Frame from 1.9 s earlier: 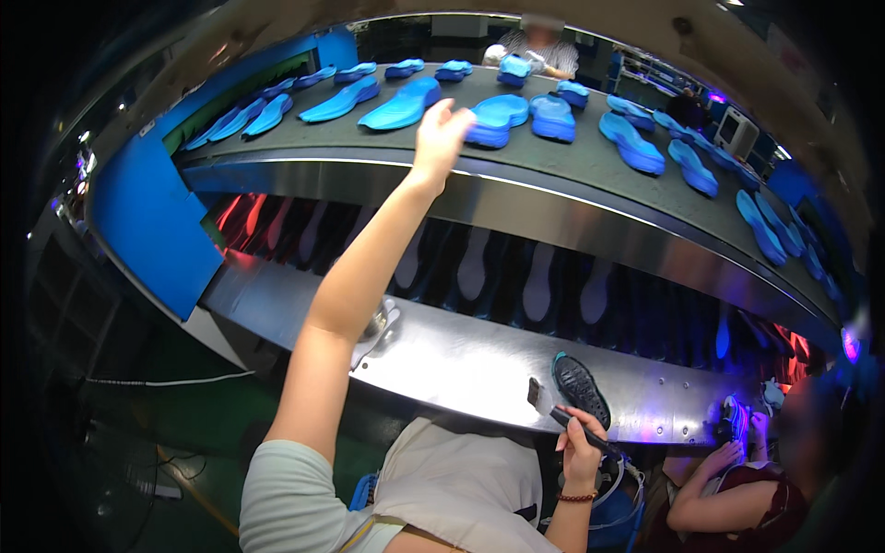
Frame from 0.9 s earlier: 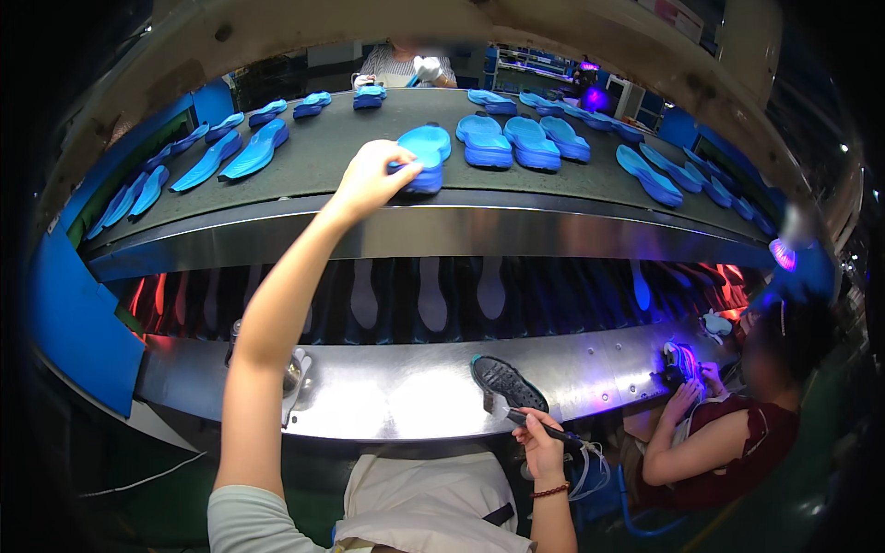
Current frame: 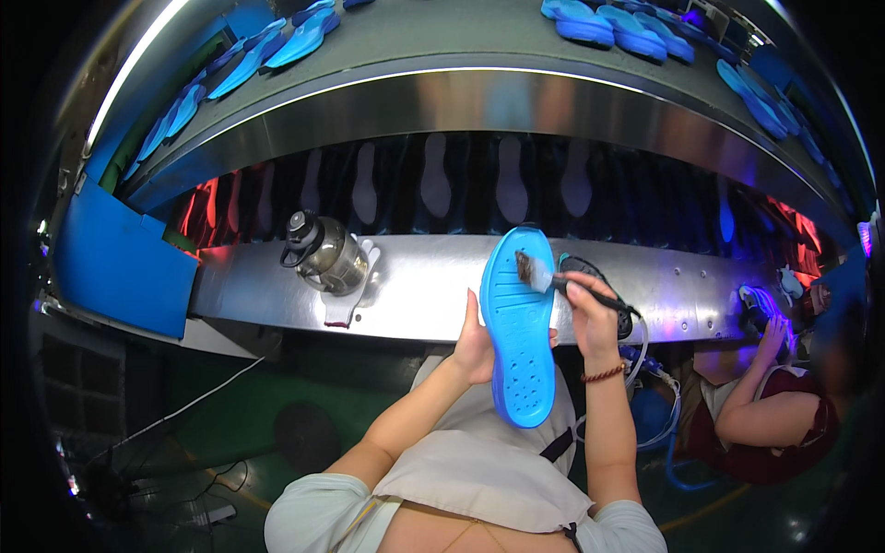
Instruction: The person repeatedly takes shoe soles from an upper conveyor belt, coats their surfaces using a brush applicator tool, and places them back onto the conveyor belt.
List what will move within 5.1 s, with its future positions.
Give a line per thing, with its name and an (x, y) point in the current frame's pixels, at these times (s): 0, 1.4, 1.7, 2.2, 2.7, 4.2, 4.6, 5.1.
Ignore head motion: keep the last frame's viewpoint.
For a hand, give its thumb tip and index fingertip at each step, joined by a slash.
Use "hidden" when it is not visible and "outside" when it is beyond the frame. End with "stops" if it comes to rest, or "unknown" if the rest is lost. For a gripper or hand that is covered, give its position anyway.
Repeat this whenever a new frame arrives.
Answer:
black-handled brush applicator with hose: (570, 285) (553, 320) (555, 340) (563, 344) (544, 350) (570, 347) (539, 385) (556, 351)
blue shoe sole: (520, 326) (489, 292) (465, 269) (454, 258) (528, 251) (465, 289) (469, 296) (457, 286)
left hand: (465, 289)/(540, 299) (426, 274)/(506, 267) (396, 265)/(488, 246) (382, 250)/(476, 227) (461, 274)/(507, 266) (399, 262)/(462, 258) (420, 264)/(489, 262) (393, 253)/(480, 241)
right hand: (572, 290)/(566, 275) (541, 340)/(533, 321) (544, 353)/(536, 334) (556, 354)/(549, 339) (539, 365)/(530, 345) (561, 359)/(555, 338) (522, 385)/(513, 369) (541, 372)/(532, 352)

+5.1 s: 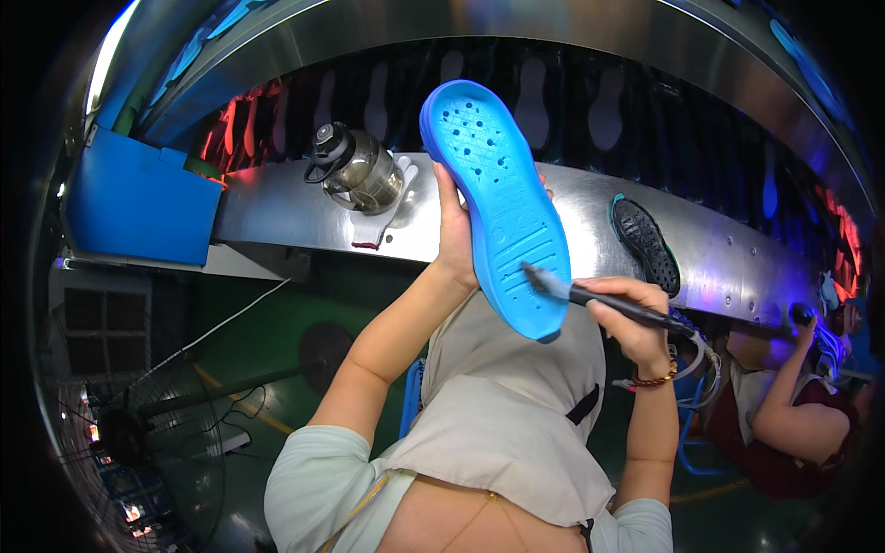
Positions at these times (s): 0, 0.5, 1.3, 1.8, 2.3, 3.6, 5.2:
black-handled brush applicator with hose: (603, 300) (593, 291) (590, 310) (620, 354) (645, 303) (673, 301) (636, 250)
blue shoe sole: (501, 210) (540, 174) (583, 222) (555, 294) (552, 270) outside outside
blue shoe sole: hidden hidden hidden hidden hidden outside (572, 272)
left hand: (429, 166)/(531, 163) (469, 192)/(535, 179) (520, 182)/(568, 196) (550, 259)/(556, 277) (533, 246)/(541, 254) outside (519, 219)/(596, 238)
right hand: (583, 321)/(576, 297) (584, 305)/(581, 281) (579, 335)/(573, 314) (598, 354)/(588, 342) (627, 314)/(620, 297) (675, 291)/(668, 282) (632, 252)/(628, 236)

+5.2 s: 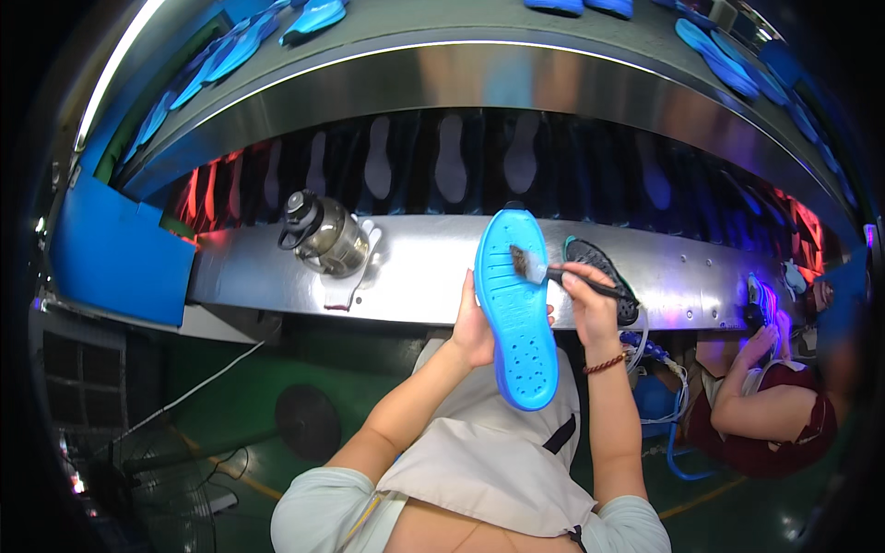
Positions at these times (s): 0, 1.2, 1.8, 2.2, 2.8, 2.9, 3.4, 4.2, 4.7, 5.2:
black-handled brush applicator with hose: (570, 278) (552, 345) (569, 350) (566, 330) (565, 373) (573, 362) (599, 363) (547, 395) (561, 347) (551, 339)
blue shoe sole: (516, 307) (483, 285) (455, 252) (468, 248) (550, 302) (543, 311) (518, 327) (480, 297) (458, 274) (486, 238)
left hand: (463, 269)/(533, 275) (423, 261)/(511, 257) (382, 242)/(472, 219) (393, 243)/(489, 222) (496, 289)/(529, 290) (500, 295)/(527, 302) (477, 301)/(503, 314) (429, 256)/(505, 261) (384, 235)/(474, 222) (440, 256)/(494, 237)
right hand: (566, 280)/(561, 267) (541, 344)/(533, 329) (560, 355)/(555, 340) (559, 344)/(553, 329) (554, 385)/(543, 370) (564, 376)/(554, 361) (585, 371)/(576, 359) (532, 391)/(524, 378) (545, 365)/(538, 349) (548, 351)/(545, 332)

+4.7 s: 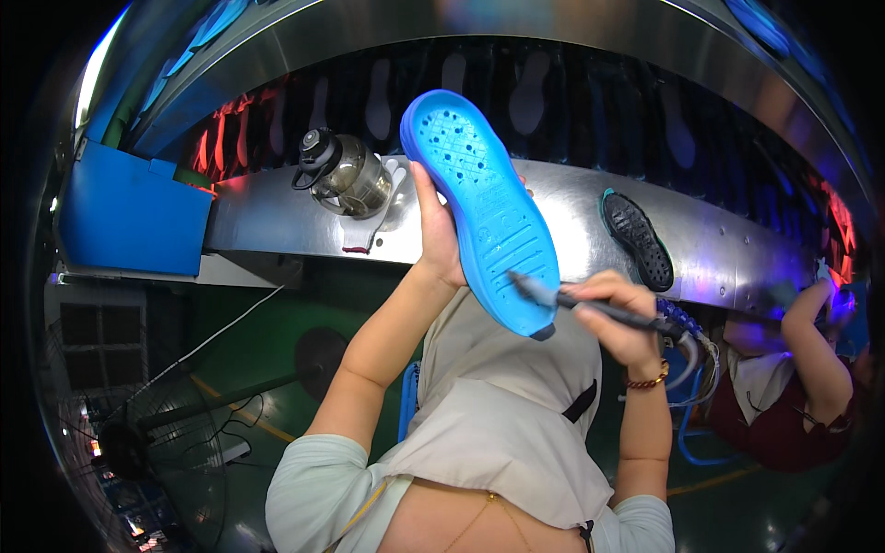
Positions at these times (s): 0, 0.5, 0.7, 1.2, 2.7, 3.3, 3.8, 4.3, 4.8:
black-handled brush applicator with hose: (592, 306) (582, 295) (577, 314) (588, 304) (590, 247) (590, 229) (555, 282) (681, 250) (700, 184)
blue shoe sole: (484, 213) (518, 174) (517, 177) (536, 160) (555, 243) (542, 238) (521, 222) (434, 111) outside
left hand: (405, 168)/(506, 158) (465, 191)/(527, 176) (470, 187)/(512, 174) (468, 160)/(521, 150) (546, 237)/(559, 224) (521, 216)/(546, 223) (474, 203)/(515, 212) (328, 143)/(404, 111) outside
right hand: (572, 324)/(566, 304) (578, 309)/(576, 287) (568, 324)/(566, 302) (577, 316)/(573, 296) (561, 240)/(560, 258) (576, 227)/(587, 210) (565, 290)/(553, 267) (717, 267)/(692, 242) (703, 168)/(732, 138)

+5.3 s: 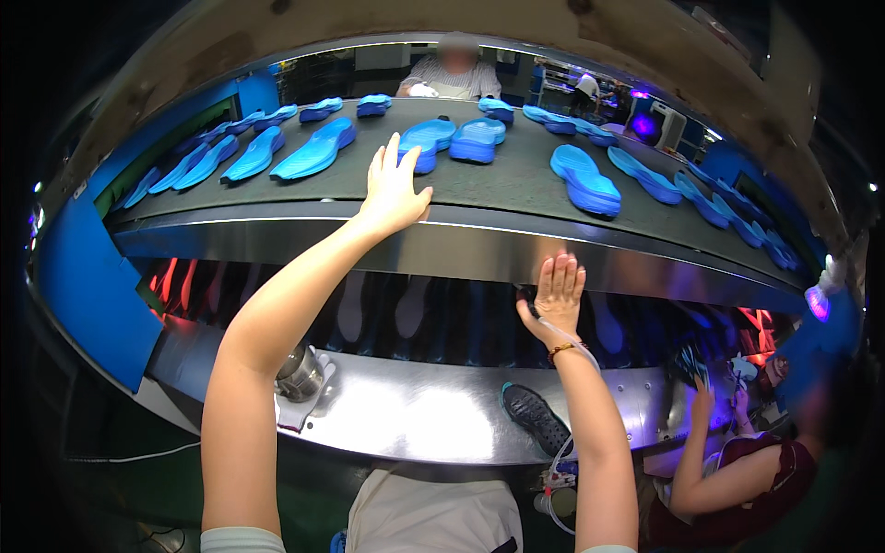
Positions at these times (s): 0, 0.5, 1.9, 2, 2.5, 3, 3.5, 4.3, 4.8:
black-handled brush applicator with hose: (526, 300) (517, 298) (531, 301) (531, 306) (543, 405) (505, 408) (485, 406) (495, 439) (499, 426)
blue shoe sole: (425, 141) (425, 141) (420, 270) (405, 357) (450, 427) (461, 447) (469, 438) stops
blue shoe sole: (477, 140) (480, 142) (622, 194) stops
left hand: (415, 186)/(407, 145) (461, 168)/(468, 147) (349, 350)/(386, 329) (342, 388)/(409, 385) (399, 399)/(464, 407) (414, 414)/(483, 422) (426, 409)/(481, 412) (416, 400)/(476, 408) (419, 401)/(479, 406)
right hand: (515, 299)/(544, 258) (511, 297)/(532, 257) (526, 302)/(546, 258) (533, 309)/(550, 267) (549, 413)/(544, 397) (503, 408)/(501, 399) (477, 407)/(480, 395) (488, 437)/(483, 425) (492, 436)/(489, 424)

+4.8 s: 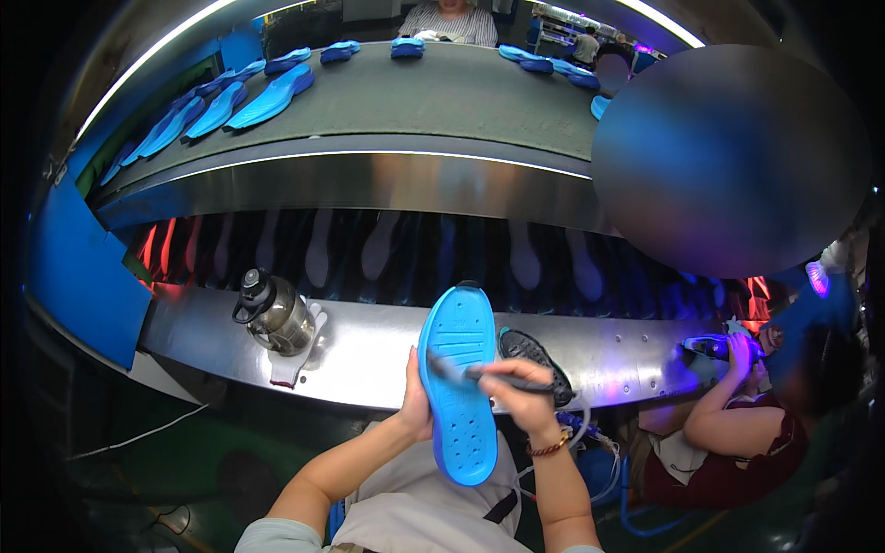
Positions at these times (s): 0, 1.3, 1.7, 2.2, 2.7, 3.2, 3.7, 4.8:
black-handled brush applicator with hose: (492, 376) (498, 397) (494, 413) (495, 404) (509, 418) (496, 430) (519, 405) (519, 437)
blue shoe sole: (460, 384) (461, 375) (453, 366) (432, 333) (407, 325) (409, 328) (408, 329) (494, 315)
left hand: (407, 348)/(471, 354) (405, 345)/(472, 348) (397, 343)/(476, 348) (366, 330)/(452, 315) (342, 326)/(427, 303) (343, 326)/(428, 307) (340, 324)/(427, 306) (431, 349)/(471, 340)
right hand: (485, 387)/(482, 374) (488, 402)/(485, 391) (494, 418)/(488, 402) (496, 408)/(492, 392) (500, 418)/(497, 405) (486, 438)/(480, 421) (500, 418)/(496, 402) (515, 439)/(511, 421)

